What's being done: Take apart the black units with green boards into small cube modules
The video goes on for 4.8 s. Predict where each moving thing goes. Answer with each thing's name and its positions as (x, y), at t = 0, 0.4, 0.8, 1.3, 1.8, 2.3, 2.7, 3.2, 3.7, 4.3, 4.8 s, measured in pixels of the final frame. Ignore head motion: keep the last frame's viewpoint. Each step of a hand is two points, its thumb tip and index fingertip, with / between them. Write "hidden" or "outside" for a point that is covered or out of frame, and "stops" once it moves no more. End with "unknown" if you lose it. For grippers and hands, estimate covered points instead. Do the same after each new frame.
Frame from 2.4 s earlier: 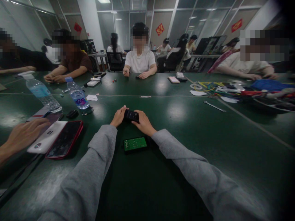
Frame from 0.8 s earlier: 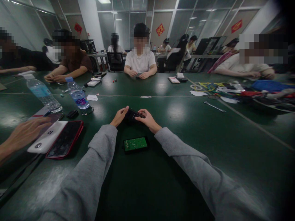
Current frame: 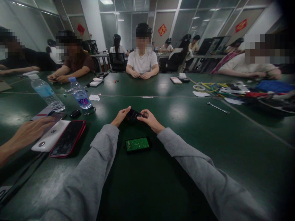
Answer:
black plastic casing: (138, 145) (138, 145) (138, 145) (138, 145) (138, 145) (138, 145) (138, 145) (138, 145) (138, 145) (135, 146) (148, 136)
green circuit board with small display: (137, 144) (137, 144) (137, 144) (137, 144) (137, 144) (137, 144) (137, 144) (137, 144) (137, 144) (134, 145) (146, 134)
left hand: (130, 107)/(132, 113) (129, 106)/(133, 112) (129, 106)/(133, 111) (129, 106)/(132, 112) (129, 106)/(132, 112) (128, 106)/(132, 111) (128, 106)/(131, 107) stops
right hand: (138, 118)/(142, 113) (137, 118)/(141, 111) (137, 118)/(140, 111) (137, 118)/(140, 112) (137, 118)/(140, 112) (137, 119)/(139, 112) (137, 118)/(141, 110) (135, 123)/(134, 112) (137, 118)/(136, 112) (137, 156)/(125, 139) (149, 144)/(145, 132)

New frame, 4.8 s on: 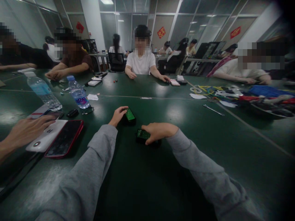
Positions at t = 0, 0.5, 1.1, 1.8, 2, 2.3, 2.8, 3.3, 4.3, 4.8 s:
black plastic casing: (130, 117) (130, 119) (132, 121) (131, 121) (130, 121) (130, 122) stops
green circuit board with small display: (130, 115) (130, 117) (132, 119) (131, 119) (130, 119) (130, 120) stops
black plastic casing: (146, 137) (144, 117) (141, 120) (139, 120) stops
green circuit board with small display: (144, 134) (144, 115) (140, 118) (139, 118) stops
left hand: (127, 111)/(128, 107) (129, 113)/(131, 110) (131, 114)/(132, 111) (131, 114)/(133, 111) (131, 113)/(133, 111) (132, 114)/(134, 112) stops
right hand: (147, 145)/(143, 133) (141, 115)/(147, 112) (139, 116)/(142, 110) (139, 116)/(140, 111) (138, 116)/(140, 111) (137, 117)/(139, 111) stops

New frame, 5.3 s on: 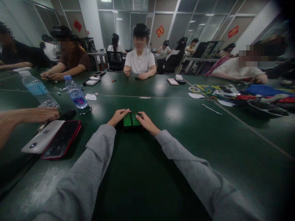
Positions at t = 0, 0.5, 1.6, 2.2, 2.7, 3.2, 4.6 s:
black plastic casing: (127, 122) (127, 122) (127, 122) (127, 120) (126, 126) (124, 147) (124, 147)
green circuit board with small display: (127, 120) (127, 120) (127, 119) (127, 117) (126, 123) (124, 144) (124, 144)
black plastic casing: (136, 122) (136, 122) (136, 121) (137, 116) (137, 114) (137, 113) (129, 103)
green circuit board with small display: (136, 120) (136, 120) (136, 119) (137, 114) (138, 112) (137, 111) hidden
right hand: (136, 116)/(137, 113) (137, 114)/(137, 111) (132, 133)/(131, 111) (136, 124)/(138, 108) (136, 120)/(140, 110) (137, 118)/(141, 110) (130, 111)/(135, 100)

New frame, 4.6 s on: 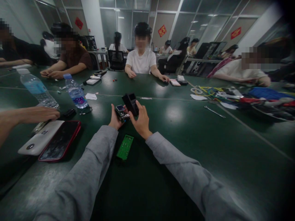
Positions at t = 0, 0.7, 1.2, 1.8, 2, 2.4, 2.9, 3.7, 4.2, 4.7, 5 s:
black plastic casing: (125, 149) (125, 149) (125, 149) (125, 149) (125, 149) (125, 149) (126, 148) (140, 125) (139, 125) (144, 119) (138, 121)
green circuit board with small display: (125, 147) (125, 147) (125, 147) (125, 147) (125, 147) (125, 147) (131, 137) (139, 122) (138, 123) hidden hidden
black plastic casing: (131, 104) (144, 108) stops
green circuit board with small display: hidden (122, 113) (122, 112) (134, 108) stops
right hand: (131, 112)/(137, 101) (143, 111)/(148, 105) (122, 120)/(124, 108) (133, 113)/(136, 106) (131, 115)/(135, 107) (137, 120)/(135, 115) (123, 158)/(119, 147) (137, 131)/(144, 119) (137, 131)/(141, 119) (144, 127)/(148, 116) (141, 130)/(138, 118)

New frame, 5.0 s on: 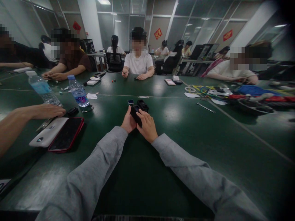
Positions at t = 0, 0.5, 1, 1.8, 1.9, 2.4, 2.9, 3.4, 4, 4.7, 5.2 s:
black plastic casing: (136, 115) (135, 116) (144, 107) (151, 106) stops
green circuit board with small display: hidden hidden (131, 116) (124, 107) (124, 107) (123, 108) (123, 108) (121, 104) stops
left hand: (130, 105)/(144, 111) (128, 105)/(139, 110) (128, 105)/(136, 108) (122, 99)/(120, 101) (122, 100)/(120, 102) (120, 101)/(120, 103) (119, 102)/(119, 102) (131, 113)/(132, 106) (130, 113)/(128, 107) (133, 113)/(135, 108) (133, 113)/(134, 108)
right hand: (139, 123)/(136, 113) (134, 124)/(138, 111) (144, 116)/(150, 104) (153, 109)/(155, 104) (153, 109)/(155, 104) (152, 109)/(154, 104) (152, 110)/(154, 104) (145, 115)/(143, 107) stops

